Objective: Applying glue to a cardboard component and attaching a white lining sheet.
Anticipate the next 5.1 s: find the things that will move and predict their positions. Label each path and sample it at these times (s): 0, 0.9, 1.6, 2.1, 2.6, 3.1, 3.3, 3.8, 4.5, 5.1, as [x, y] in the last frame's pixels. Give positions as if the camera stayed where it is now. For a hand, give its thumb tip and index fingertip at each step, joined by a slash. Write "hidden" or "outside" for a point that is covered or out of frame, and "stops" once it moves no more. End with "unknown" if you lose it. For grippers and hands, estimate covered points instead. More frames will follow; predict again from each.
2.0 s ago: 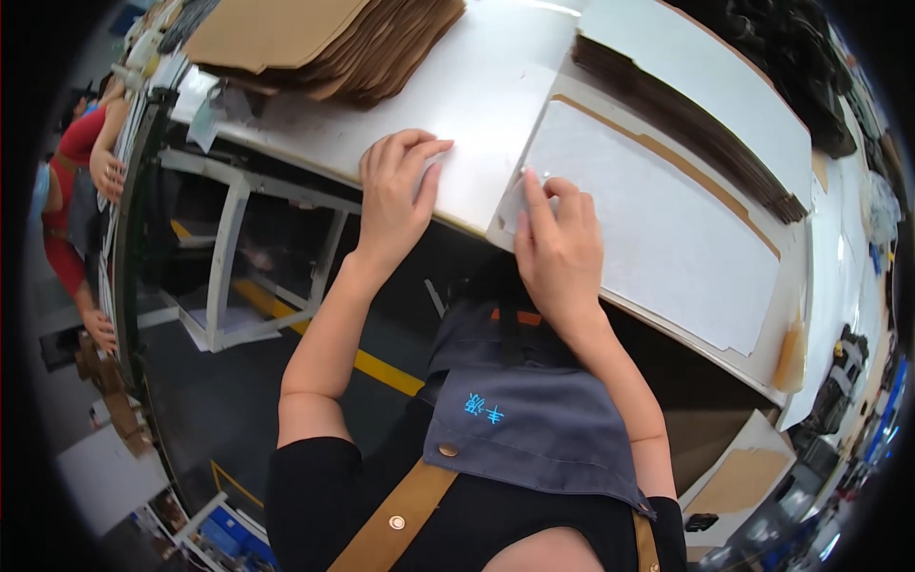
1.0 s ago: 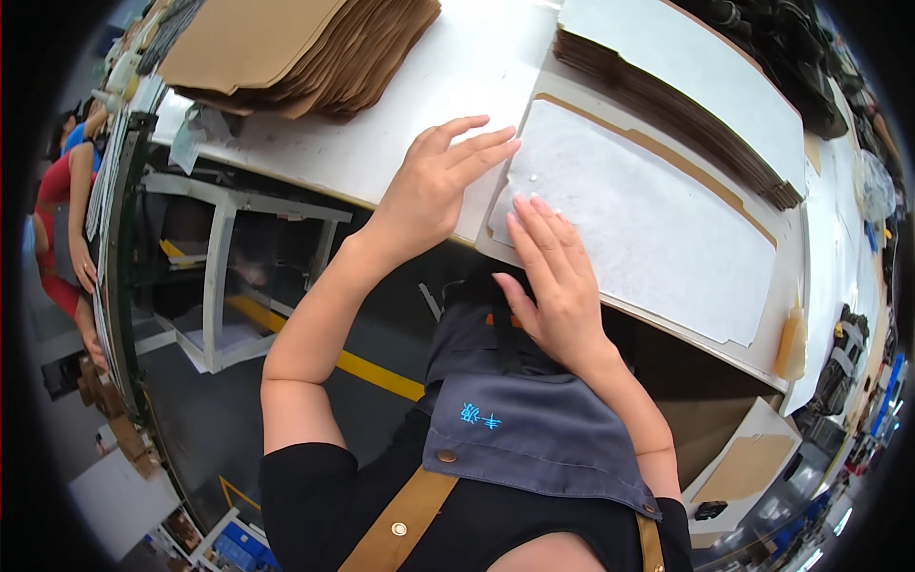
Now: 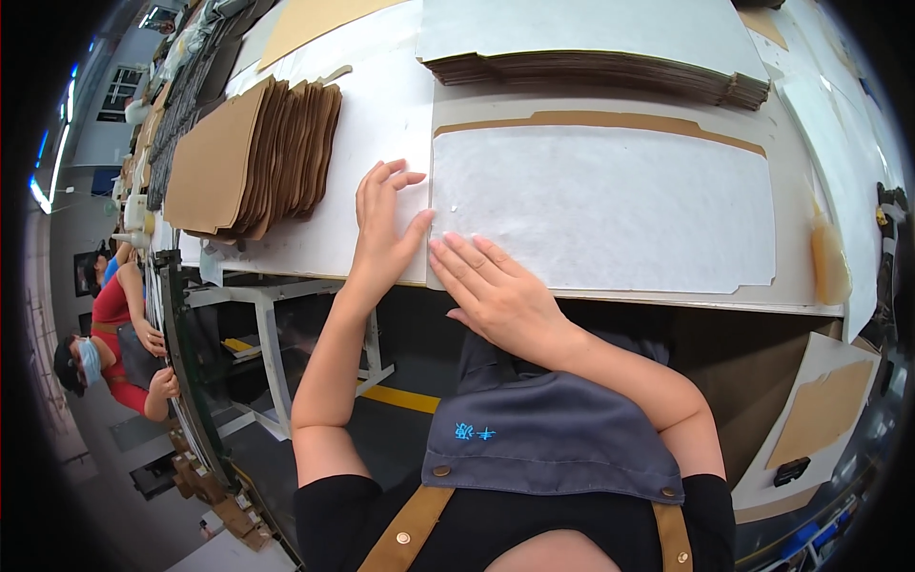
white-lined brown panel: [608, 204] [608, 204] [608, 204] [608, 204] [613, 195] [609, 187] [591, 185] [564, 170] outside [597, 17]
left hand: [428, 214]/[417, 178] [425, 223]/[401, 176] [405, 203]/[390, 153] [425, 157]/[427, 131] [448, 138]/[442, 125] [416, 129]/[412, 127] [360, 117]/[362, 115] [358, 137]/[361, 129] outside [423, 18]/[427, 36]
right hand: [460, 310]/[440, 258] [460, 306]/[455, 295] [750, 240]/[748, 223] [776, 249]/[779, 236] [777, 251]/[778, 239] [752, 215]/[786, 186] [746, 209]/[780, 177] [728, 203]/[734, 195] [793, 51]/[797, 45] [744, 47]/[748, 43]

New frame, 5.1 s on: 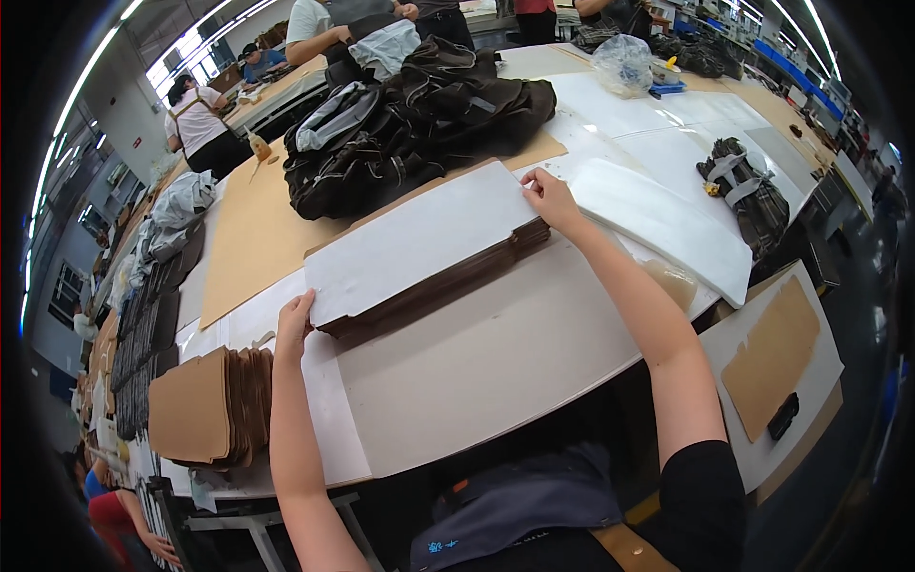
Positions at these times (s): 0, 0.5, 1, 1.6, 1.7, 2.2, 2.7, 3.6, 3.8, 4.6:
left hand: [311, 287]/[318, 300] [299, 313]/[303, 327] [307, 449]/[313, 452] [334, 482]/[308, 475] [338, 482]/[311, 477] [434, 528]/[437, 531] [469, 538]/[466, 539] [470, 551]/[466, 554] [453, 524]/[453, 526] [508, 539]/[511, 539]
right hand: [526, 192]/[528, 184] [523, 240]/[526, 219] [631, 339]/[624, 336] [521, 370]/[515, 365] [523, 371]/[517, 364] [449, 421]/[437, 417] unknown

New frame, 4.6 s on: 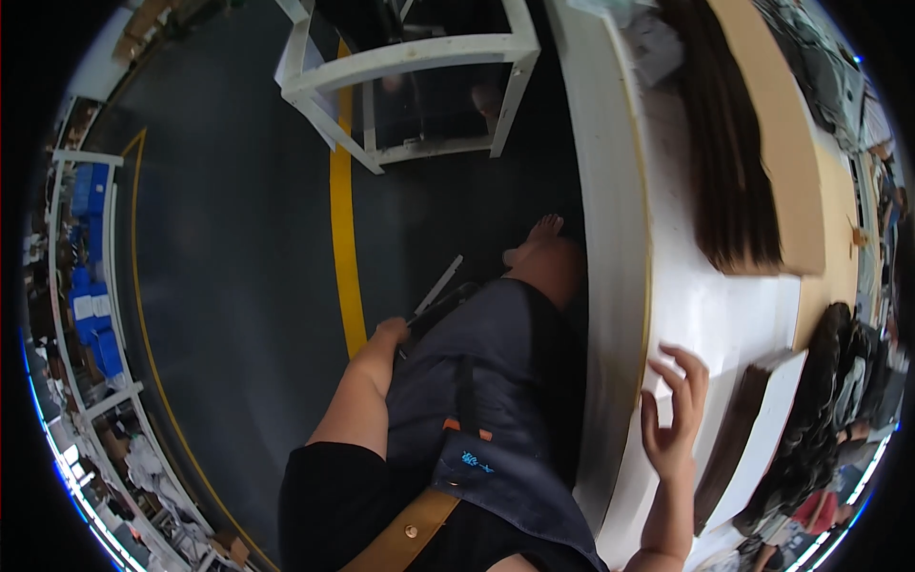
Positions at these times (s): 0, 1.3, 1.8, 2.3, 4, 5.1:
thin gray strip: [439, 286] hidden [426, 297] [410, 283] hidden hidden
plain brown cardboard panel: [779, 143] [779, 143] [779, 143] [779, 143] [779, 143] [776, 98]
left hand: [408, 331]/[404, 328] [442, 286]/[448, 279] [434, 287]/[438, 281] [391, 295]/[386, 289] unknown
right hand: [650, 392]/[655, 362] [536, 249]/[544, 235] [562, 243]/[557, 224] [644, 333]/[646, 281] [587, 242]/[603, 211] [618, 539]/[627, 540]

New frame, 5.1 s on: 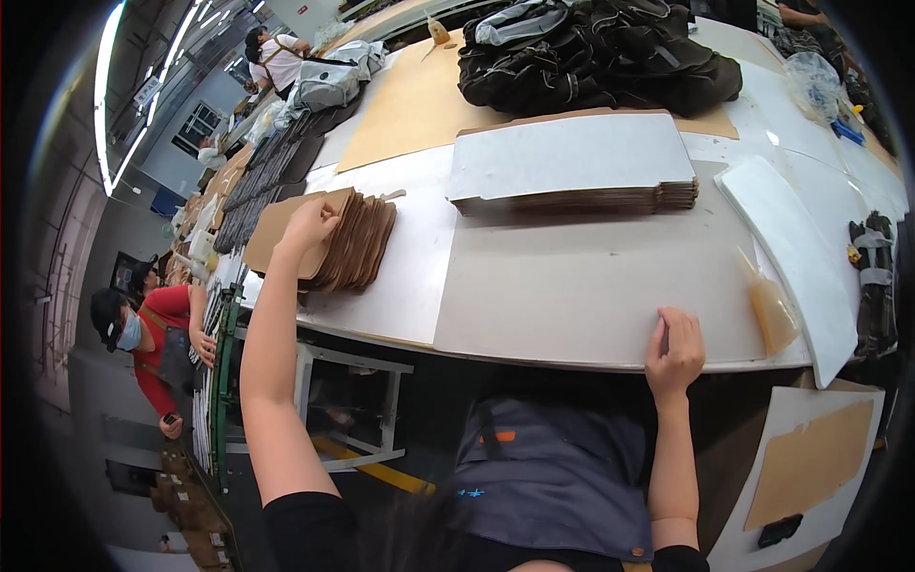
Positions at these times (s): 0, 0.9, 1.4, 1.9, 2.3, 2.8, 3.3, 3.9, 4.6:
plain brown cardboard panel: [290, 232] [286, 230] [300, 207] [509, 309] [599, 295] [595, 301] [594, 308] stops
glue squeeze bottle: [771, 313] [771, 313] [771, 313] [771, 313] [771, 313] [771, 313] [774, 312] [797, 317] [770, 300]
left hand: [336, 220]/[328, 213] [320, 217]/[312, 221] [317, 188]/[312, 198] [609, 311]/[613, 318] [486, 324]/[486, 296] [473, 286]/[459, 255] [465, 293]/[457, 266] [644, 356]/[665, 310] [692, 299]/[699, 266]
right hand: [666, 322]/[666, 310] [670, 324]/[669, 311] [611, 326]/[607, 313] [604, 341]/[613, 310] [712, 311]/[722, 292] [722, 313]/[741, 283] [774, 326]/[806, 311] [807, 329]/[817, 314] [770, 300]/[800, 291]

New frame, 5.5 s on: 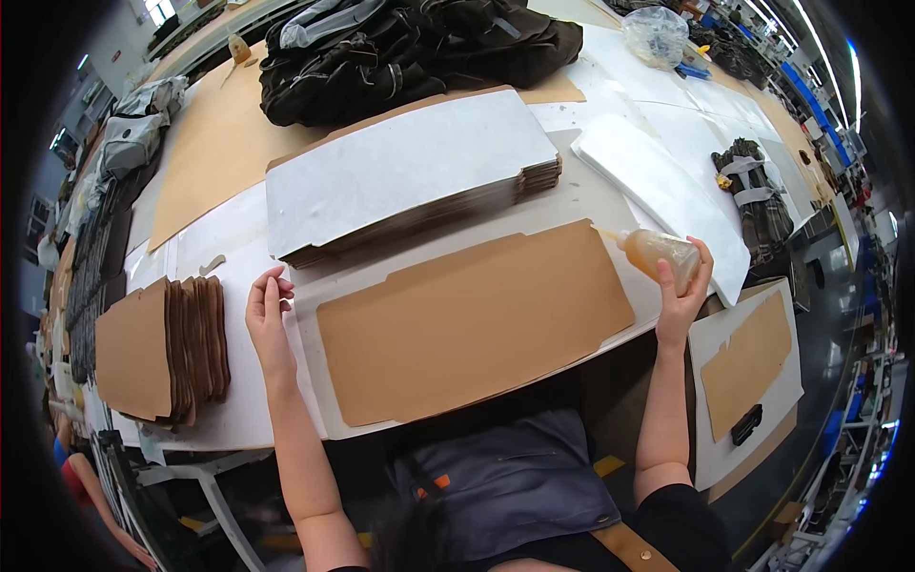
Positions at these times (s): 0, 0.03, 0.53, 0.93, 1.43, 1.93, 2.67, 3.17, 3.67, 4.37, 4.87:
glue squeeze bottle: [661, 257] [660, 257] [660, 259] [652, 261] [619, 275] [557, 295] [456, 320] [393, 337] [365, 297] [368, 286] [382, 341]
right hand: [666, 260]/[689, 239] [667, 260]/[690, 239] [665, 261]/[689, 240] [657, 264]/[681, 241] [622, 282]/[651, 253] [555, 304]/[586, 268] [448, 338]/[473, 295] [391, 355]/[395, 315] [368, 320]/[379, 252] [375, 292]/[369, 234] [394, 354]/[373, 295]

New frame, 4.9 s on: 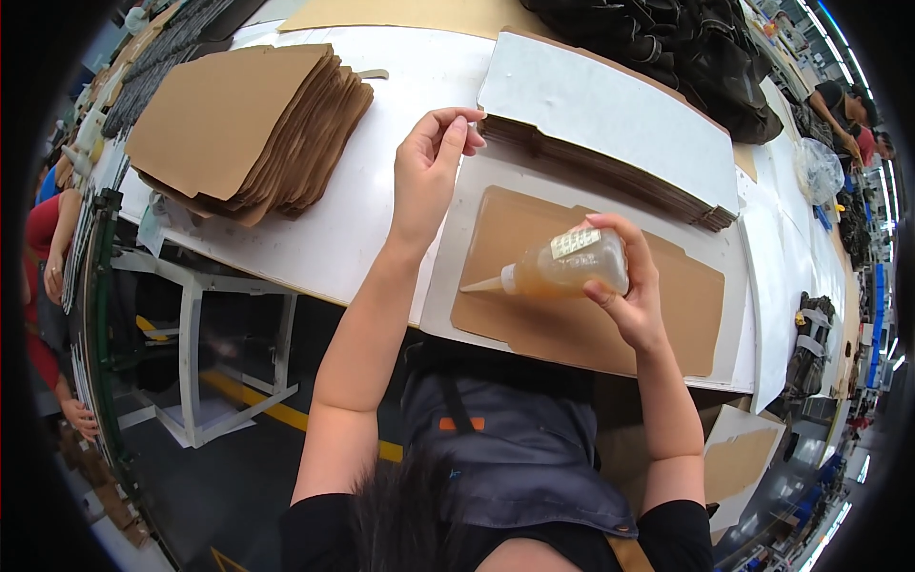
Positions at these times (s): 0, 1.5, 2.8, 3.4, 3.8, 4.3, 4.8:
glue squeeze bottle: [572, 266] [778, 281] [762, 354] [732, 431] [721, 429] [710, 435] [684, 440]
left hand: [464, 122]/[483, 118] [432, 122]/[444, 117] [427, 118]/[439, 112] stops
right hand: [580, 286]/[594, 219] [795, 289]/[793, 269] [784, 365]/[776, 335] [743, 448]/[751, 441] [727, 445]/[743, 441] [715, 456]/[734, 444] [679, 468]/[718, 447]

